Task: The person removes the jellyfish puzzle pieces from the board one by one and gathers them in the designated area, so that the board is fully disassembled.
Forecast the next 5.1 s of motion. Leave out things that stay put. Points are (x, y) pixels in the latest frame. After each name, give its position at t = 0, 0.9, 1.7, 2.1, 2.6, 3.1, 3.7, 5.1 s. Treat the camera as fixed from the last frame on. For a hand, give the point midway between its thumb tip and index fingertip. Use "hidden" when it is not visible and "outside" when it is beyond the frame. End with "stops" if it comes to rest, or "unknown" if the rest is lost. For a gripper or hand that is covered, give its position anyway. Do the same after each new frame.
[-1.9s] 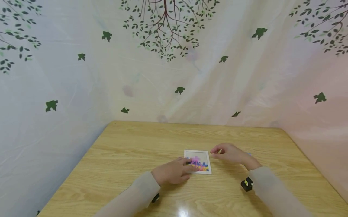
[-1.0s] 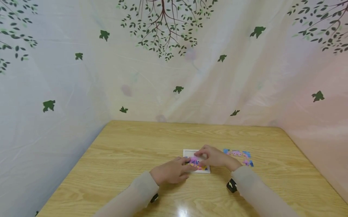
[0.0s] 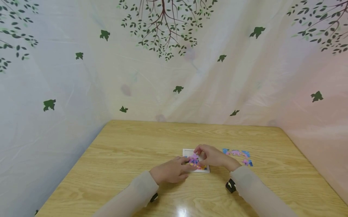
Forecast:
pink and purple center puzzle piece: (195, 159) (203, 156) (234, 157) (237, 158) stops
right hand: (197, 158) (203, 154) (234, 154) (237, 158) (236, 158) (236, 158) (229, 154) (191, 159)

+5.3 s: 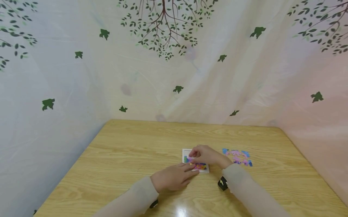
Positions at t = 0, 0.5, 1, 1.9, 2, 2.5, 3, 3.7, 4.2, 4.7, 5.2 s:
green and pink edge puzzle piece: (188, 159) (188, 159) (188, 158) (217, 152) (220, 153) (226, 158) (227, 159) hidden hidden hidden hidden
right hand: (191, 160) (191, 159) (191, 157) (218, 152) (221, 152) (227, 158) (227, 159) (221, 158) (208, 164) (205, 165) (204, 166)

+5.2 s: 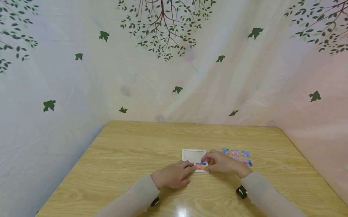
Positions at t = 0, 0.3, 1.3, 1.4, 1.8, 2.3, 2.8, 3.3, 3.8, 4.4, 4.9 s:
blue and orange corner puzzle piece: (202, 166) (203, 165) (210, 164) (215, 164) (237, 166) (250, 170) stops
right hand: (203, 165) (203, 165) (212, 162) (215, 162) (236, 164) (250, 168) (250, 170) (249, 168) (235, 163) (208, 164) (198, 164)

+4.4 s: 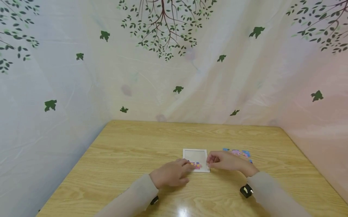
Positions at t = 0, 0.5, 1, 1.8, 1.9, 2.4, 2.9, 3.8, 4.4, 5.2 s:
pink and orange edge puzzle piece: (196, 166) (195, 166) (195, 166) (194, 165) (195, 165) (196, 165) (208, 162) (239, 169) stops
right hand: (209, 164) (199, 164) (199, 166) (199, 165) (199, 164) (198, 164) (209, 162) (240, 168) (240, 169) (230, 165)

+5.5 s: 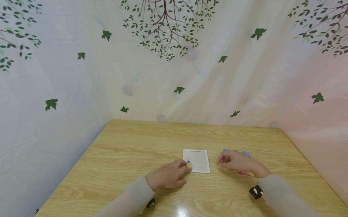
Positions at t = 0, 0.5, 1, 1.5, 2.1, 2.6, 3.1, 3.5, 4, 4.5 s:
yellow corner puzzle piece with blue tab: (188, 165) (188, 165) (188, 165) (188, 166) (188, 166) (191, 165) (210, 163) (224, 167) (230, 170) (230, 171)
right hand: (218, 164) (195, 163) (191, 165) (191, 165) (190, 163) (191, 161) (209, 159) (224, 163) (229, 167) (229, 166)

